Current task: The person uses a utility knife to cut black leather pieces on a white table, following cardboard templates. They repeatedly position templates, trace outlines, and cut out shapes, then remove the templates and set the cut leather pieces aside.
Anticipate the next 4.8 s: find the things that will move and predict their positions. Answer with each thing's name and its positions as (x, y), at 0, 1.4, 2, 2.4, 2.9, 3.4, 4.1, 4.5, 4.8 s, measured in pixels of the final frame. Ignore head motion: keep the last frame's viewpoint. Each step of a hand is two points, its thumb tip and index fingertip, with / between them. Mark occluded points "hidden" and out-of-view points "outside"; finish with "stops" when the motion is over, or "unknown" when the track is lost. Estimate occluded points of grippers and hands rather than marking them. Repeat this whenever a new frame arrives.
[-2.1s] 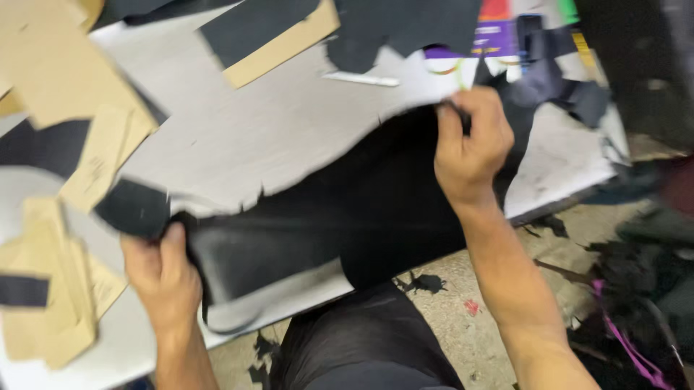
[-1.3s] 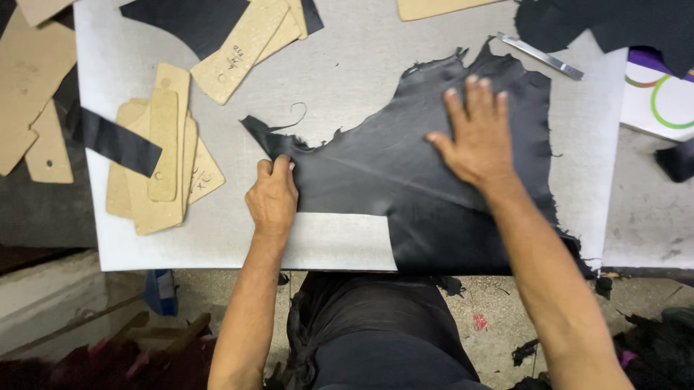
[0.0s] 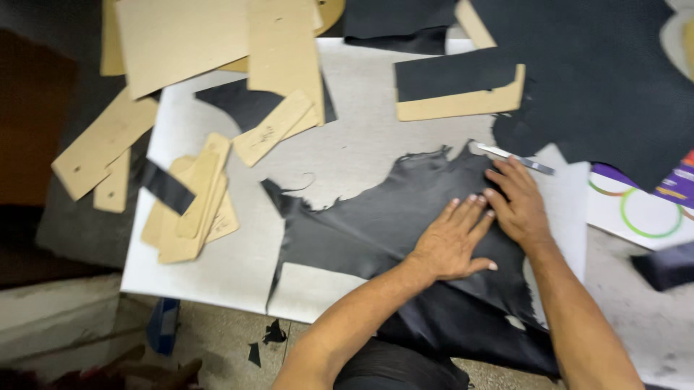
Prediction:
ragged black leather hide: (407, 233) (429, 241) stops
left hand: (496, 268)/(489, 212) (295, 213)/(274, 183) (268, 192)/(264, 172) (377, 266)/(373, 226) (370, 278)/(373, 256) (486, 289)/(494, 233) (444, 240)/(445, 198) (473, 347)/(501, 298) (448, 272)/(443, 227)
right hand: (488, 192)/(490, 171) (527, 279)/(561, 273) (520, 278)/(550, 273) (511, 281)/(539, 276) (505, 282)/(529, 270) (505, 287)/(527, 275) (505, 284)/(526, 271) (527, 286)/(544, 275) (514, 290)/(547, 284)

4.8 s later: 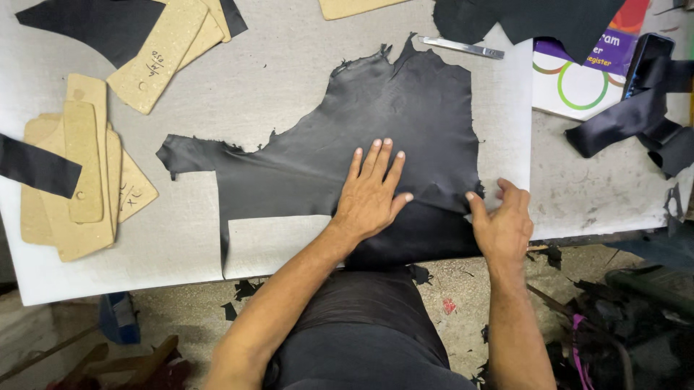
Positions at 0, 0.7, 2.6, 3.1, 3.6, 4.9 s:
ragged black leather hide: (374, 163) (333, 182) (361, 171) (358, 178) (376, 169) (376, 169)
large notched cardboard template: outside outside hidden hidden outside (392, 149)
left hand: (409, 195)/(398, 150) (396, 184)/(379, 138) unknown
right hand: (472, 197)/(500, 184) (430, 193)/(434, 198) (485, 245)/(494, 254) (513, 250)/(524, 250) (336, 203)/(342, 165) (460, 201)/(462, 190)

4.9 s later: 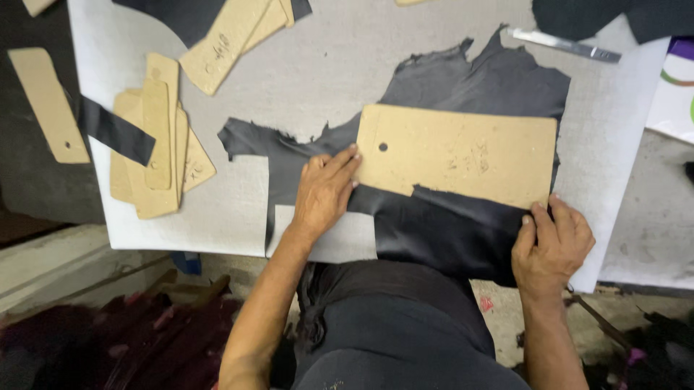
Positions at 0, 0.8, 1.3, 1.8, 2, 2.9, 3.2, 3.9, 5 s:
silver utility knife: (565, 46) (565, 46) (565, 46) (555, 38) (559, 34) (635, 62) (559, 90) (421, 112) (559, 144)
left hand: (355, 181)/(360, 153) (359, 190)/(360, 164) (356, 192)/(356, 167) (451, 226)/(454, 195) (440, 201)/(437, 166) (455, 208)/(442, 161) (451, 194)/(430, 147) (444, 183)/(431, 145) (517, 192)/(536, 138)
right hand: (528, 220)/(534, 209) (528, 219)/(537, 209) (530, 216)/(540, 205) (573, 48)/(572, 31) (574, 51)/(569, 31) (631, 93)/(643, 68) (561, 101)/(560, 83) (422, 127)/(398, 105) (559, 159)/(564, 131)

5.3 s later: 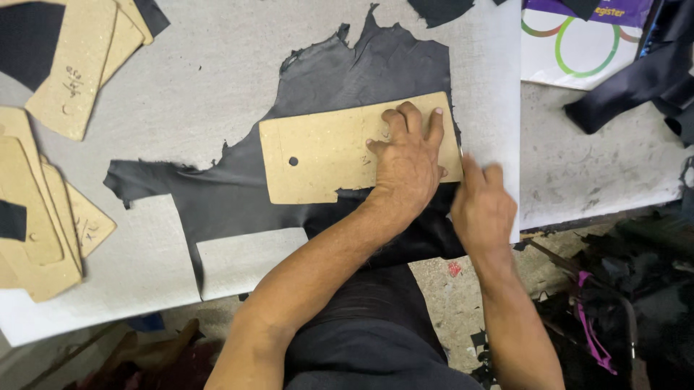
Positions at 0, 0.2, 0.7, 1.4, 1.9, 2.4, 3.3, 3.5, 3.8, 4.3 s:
silver utility knife: (466, 165) (479, 209) (372, 192) (391, 190) (537, 183) (447, 182) (465, 175) (463, 174) (351, 194) (326, 195)
left hand: (438, 168)/(432, 111) (440, 170)/(436, 112) (305, 181)/(323, 136) (296, 186)/(325, 139) (292, 173)/(325, 140) (284, 183)/(288, 151) (285, 194)/(285, 166) (280, 191)/(281, 162) (278, 185)/(280, 161) (276, 180)/(280, 161)
right hand: (466, 181)/(466, 156) (487, 229)/(486, 209) (383, 201)/(360, 190) (385, 204)/(358, 184) (518, 187)/(493, 179) (426, 202)/(436, 181) (455, 171)/(460, 161) (450, 179)/(462, 162) (357, 203)/(339, 189) (325, 204)/(305, 193)

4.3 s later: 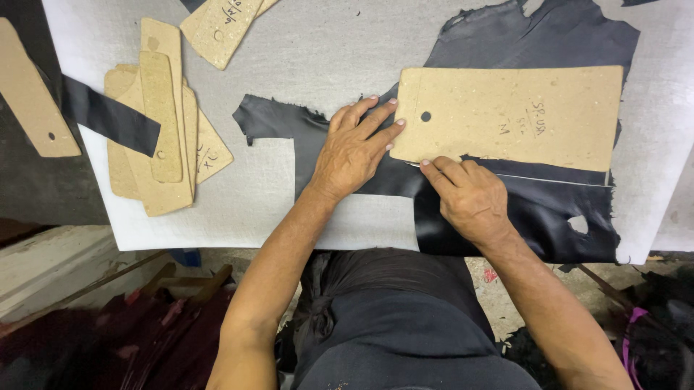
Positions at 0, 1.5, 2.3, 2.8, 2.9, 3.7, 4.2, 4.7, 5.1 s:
large notched cardboard template: (507, 117) (507, 117) (507, 117) (507, 117) (507, 117) outside outside stops
silver utility knife: (439, 170) (579, 178) (445, 106) (448, 75) (464, 14) (605, 161) (565, 158) (617, 156) (661, 109)
rectangular black leather panel: hidden hidden hidden hidden hidden (538, 120) (518, 126) (527, 135) (531, 118)
left hand: (391, 144)/(401, 126) (498, 158)/(482, 116) (508, 158)/(489, 129) (506, 159)/(488, 120) (508, 159)/(490, 115) outside (464, 100)/(480, 82) (430, 145)/(440, 129) (470, 168)/(463, 164)
right hand: (441, 178)/(424, 163) (582, 174)/(602, 143) (451, 132)/(425, 130) (448, 98)/(422, 99) (457, 57)/(430, 59) (587, 161)/(613, 164) (554, 160)/(574, 158) (596, 152)/(616, 144) (614, 91)/(611, 77)

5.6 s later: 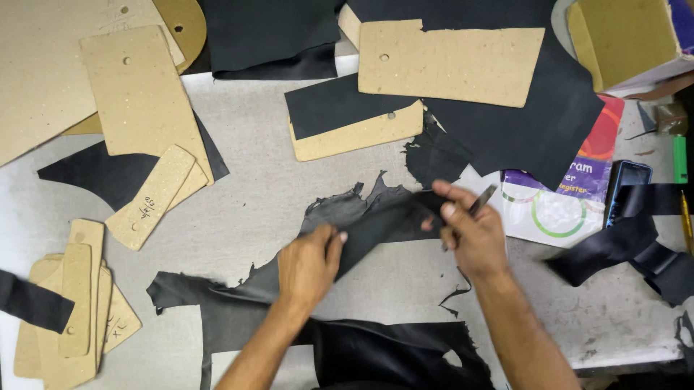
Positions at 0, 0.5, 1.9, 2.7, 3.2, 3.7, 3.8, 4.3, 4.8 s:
silver utility knife: (478, 204) (478, 202) (461, 276) (371, 220) (427, 216) (445, 228) (442, 229) (357, 265) (337, 279)
rectangular black leather panel: (385, 222) (435, 102) (435, 102) (435, 102) (435, 102) hidden hidden hidden hidden
small labeled cardboard template: (151, 197) (151, 197) (390, 228) (374, 235) stops
left hand: (343, 230)/(335, 234) (308, 175)/(301, 181) (366, 243)/(372, 223) (410, 297)/(381, 242) (402, 297)/(379, 243) (407, 274)/(415, 222) (403, 266)/(416, 220) (392, 220)/(407, 226) (400, 224)/(405, 223)
right hand: (448, 204)/(438, 188) (467, 205)/(479, 203) (460, 274)/(465, 276) (373, 228)/(350, 214) (430, 226)/(407, 213) (447, 242)/(448, 219) (446, 245)/(447, 223) (360, 280)/(364, 259) (335, 281)/(335, 261)

